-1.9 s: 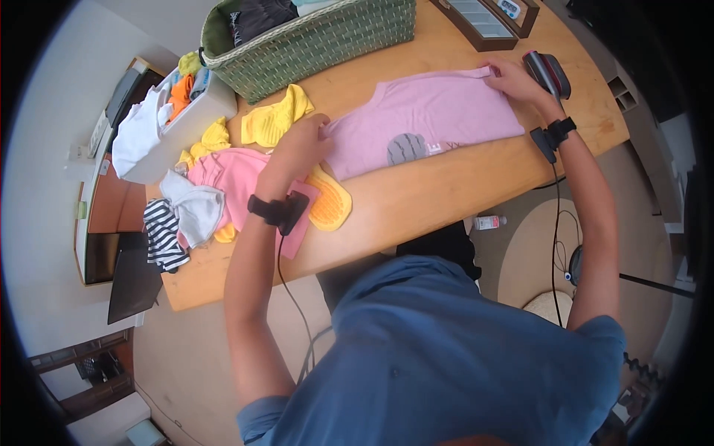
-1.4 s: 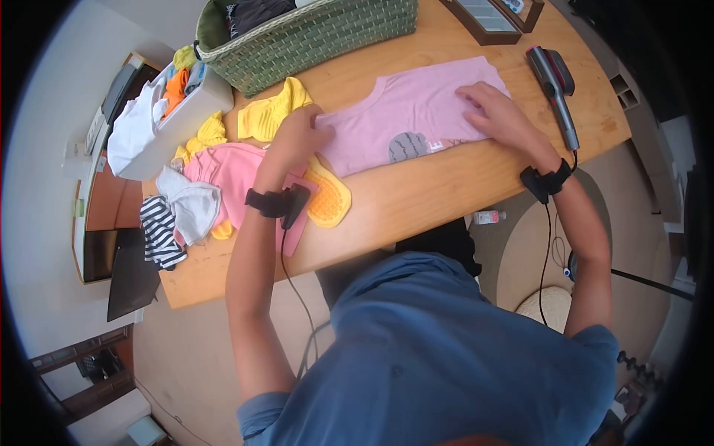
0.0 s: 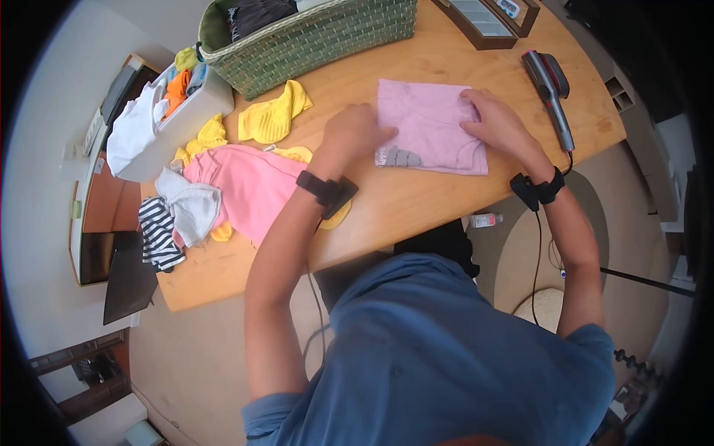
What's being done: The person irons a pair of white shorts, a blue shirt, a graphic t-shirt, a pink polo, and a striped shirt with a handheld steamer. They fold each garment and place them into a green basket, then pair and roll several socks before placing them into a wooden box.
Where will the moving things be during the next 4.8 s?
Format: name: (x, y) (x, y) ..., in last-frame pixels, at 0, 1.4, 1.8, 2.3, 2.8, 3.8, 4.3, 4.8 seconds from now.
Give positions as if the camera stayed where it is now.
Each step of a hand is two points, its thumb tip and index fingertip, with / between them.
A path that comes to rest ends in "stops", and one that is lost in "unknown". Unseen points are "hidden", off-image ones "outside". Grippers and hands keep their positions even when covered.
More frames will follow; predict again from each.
lilac graphic t-shirt: (430, 127) (266, 1) (251, 17) (251, 17) (251, 17) (264, 13) (252, 19) (252, 19)
pink polo shirt: (251, 187) (251, 187) (251, 187) (251, 187) (245, 202) (229, 185) (239, 192) (205, 206)
left hand: (388, 129)/(368, 128) outside (177, 146)/(175, 146) (223, 191)/(216, 179) (208, 173)/(197, 167) (209, 171)/(202, 169) (205, 172)/(200, 172) (129, 160)/(133, 154)
right hand: (466, 124)/(465, 94) outside (266, 14)/(267, 8) (268, 168)/(271, 150) (282, 175)/(280, 168) (221, 5)/(219, 3) (223, 33)/(218, 29) (282, 188)/(279, 175)

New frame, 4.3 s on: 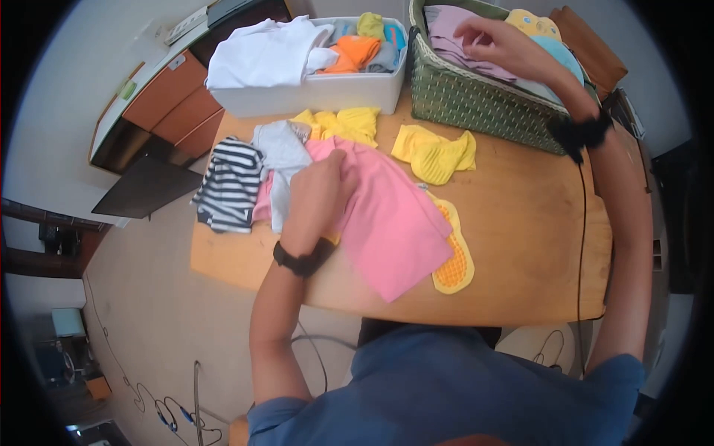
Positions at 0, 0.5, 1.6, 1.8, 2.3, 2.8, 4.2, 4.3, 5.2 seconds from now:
pink polo shirt: (385, 217) (375, 221) (608, 267) (571, 243) (559, 253) (559, 253) (544, 262) (540, 269) (531, 266)
left hand: (348, 168)/(337, 161) (339, 120)/(332, 108) (663, 159)/(652, 132) (562, 132)/(555, 111) (471, 238)/(471, 226) (512, 269)/(505, 266) (500, 332)/(499, 325) (494, 341)/(491, 334) (499, 249)/(503, 229)
right hand: (469, 52)/(457, 38) (431, 241)/(429, 224) unknown

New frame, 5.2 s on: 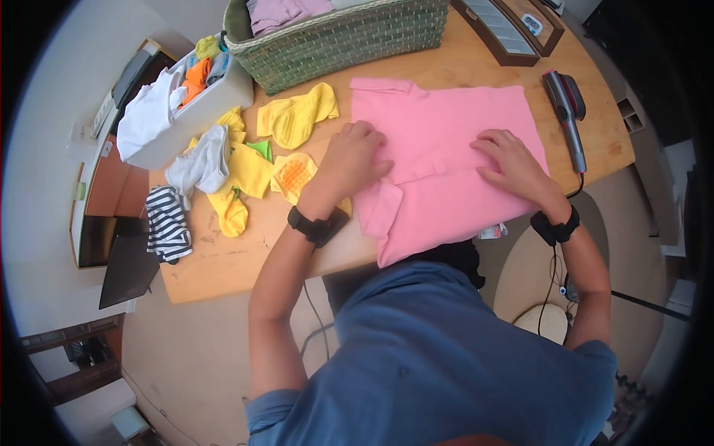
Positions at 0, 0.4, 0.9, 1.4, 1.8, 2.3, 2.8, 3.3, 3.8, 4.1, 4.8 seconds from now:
pink polo shirt: (446, 165) (441, 165) (441, 159) (444, 164) (444, 164) (444, 164) (444, 164) (444, 164) (448, 167) (449, 149) (450, 149)
gray and red handheld steamer: (566, 111) (566, 111) (566, 111) (566, 106) (514, 96) (415, 77) (497, 114) (565, 111) stops
left hand: (385, 163)/(381, 143) (378, 162)/(375, 140) (373, 161)/(370, 142) (371, 156)/(368, 138) (369, 156)/(365, 137) (367, 158)/(362, 140) (368, 157)/(363, 139) (368, 157)/(363, 137) (358, 120)/(358, 113) (345, 87)/(352, 80) (385, 179)/(385, 152)
right hand: (486, 169)/(479, 147) (414, 102)/(403, 86) (442, 67)/(440, 57) (567, 134)/(575, 121) (541, 134)/(530, 123) (437, 103)/(435, 99) (513, 146)/(509, 141) (571, 139)/(577, 124) (514, 103)/(517, 100) (508, 69)/(509, 62) (575, 142)/(579, 133)

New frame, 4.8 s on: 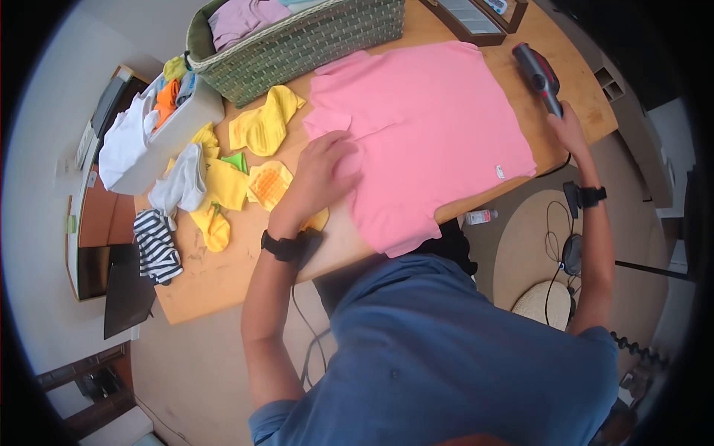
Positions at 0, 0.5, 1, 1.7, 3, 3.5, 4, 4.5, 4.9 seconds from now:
pink polo shirt: (422, 139) (422, 139) (422, 139) (422, 139) (422, 139) (416, 136) (419, 142) (444, 253) (447, 163)
gray and red handheld steamer: (540, 80) (438, 144) (550, 143) (474, 176) (559, 111) (551, 95) stops
left hand: (357, 176)/(353, 149) (357, 180)/(356, 152) (356, 179)/(356, 152) (350, 170)/(355, 153) (352, 183)/(364, 159) (398, 250)/(410, 229) (396, 255)/(409, 239) (391, 312)/(406, 269) (345, 108)/(325, 78)
right hand: (552, 114)/(555, 105) (472, 196)/(463, 185) (545, 192)/(545, 186) (492, 242)/(488, 214) (565, 157)/(566, 143) (518, 189)/(510, 153) (526, 191)/(517, 179) (638, 146)/(636, 129) (489, 64)/(482, 60)

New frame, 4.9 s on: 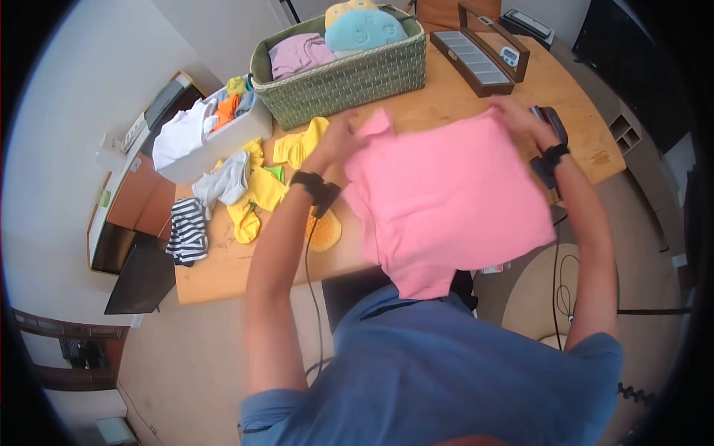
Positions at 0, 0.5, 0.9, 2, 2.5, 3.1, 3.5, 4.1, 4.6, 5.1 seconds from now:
pink polo shirt: (452, 195) (442, 187) (432, 185) stops
gray and red handheld steamer: (550, 123) (550, 123) (546, 135) (387, 117) (477, 134) (426, 199) (536, 174) (482, 208) (546, 127) (545, 126)
left hand: (370, 141)/(357, 115) (353, 127)/(345, 114) (366, 187)/(363, 167) (362, 192)/(356, 170) (360, 192)/(356, 170) (362, 191)/(357, 171) (361, 192)/(357, 170) (363, 192)/(358, 171) (362, 192)/(360, 171) (354, 159)/(353, 156)
right hand: (493, 110)/(488, 107) (508, 119)/(505, 106) (548, 164)/(559, 152) (398, 133)/(401, 135) (492, 152)/(493, 154) (451, 228)/(445, 220) (537, 197)/(539, 196) (499, 244)/(496, 226) (552, 153)/(559, 140) (496, 143)/(497, 137)

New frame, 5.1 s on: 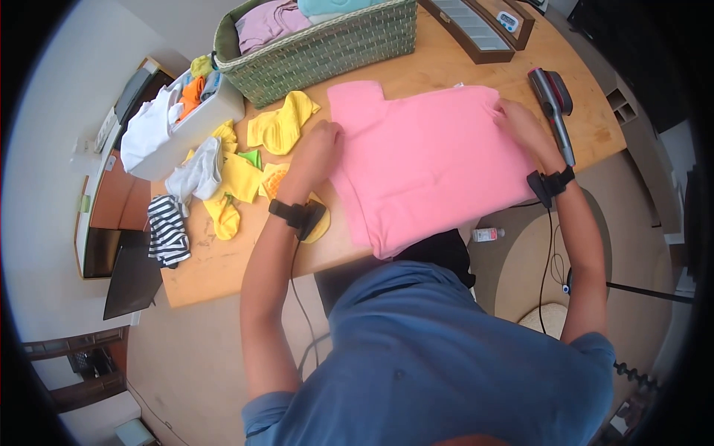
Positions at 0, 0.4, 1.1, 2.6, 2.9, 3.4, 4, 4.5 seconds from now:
pink polo shirt: (430, 165) (424, 127) (419, 132) (419, 132) (419, 132) (412, 140) (404, 150) (415, 158)
gray and red handheld steamer: (552, 104) (552, 104) (522, 104) (509, 169) (549, 108) (544, 103) stops
left hand: (338, 137)/(337, 133) (331, 83)/(328, 73) (363, 168)/(358, 134) (359, 167)/(359, 134) (379, 231)/(398, 202) (391, 250)/(406, 235) (354, 212)/(361, 215) (323, 135)/(328, 136)
right hand: (497, 116)/(498, 108) (493, 66)/(489, 52) (548, 142)/(534, 134) (548, 224)/(537, 196) (558, 145)/(564, 126) (486, 211)/(480, 171) (513, 192)/(504, 179) (527, 141)/(527, 140)

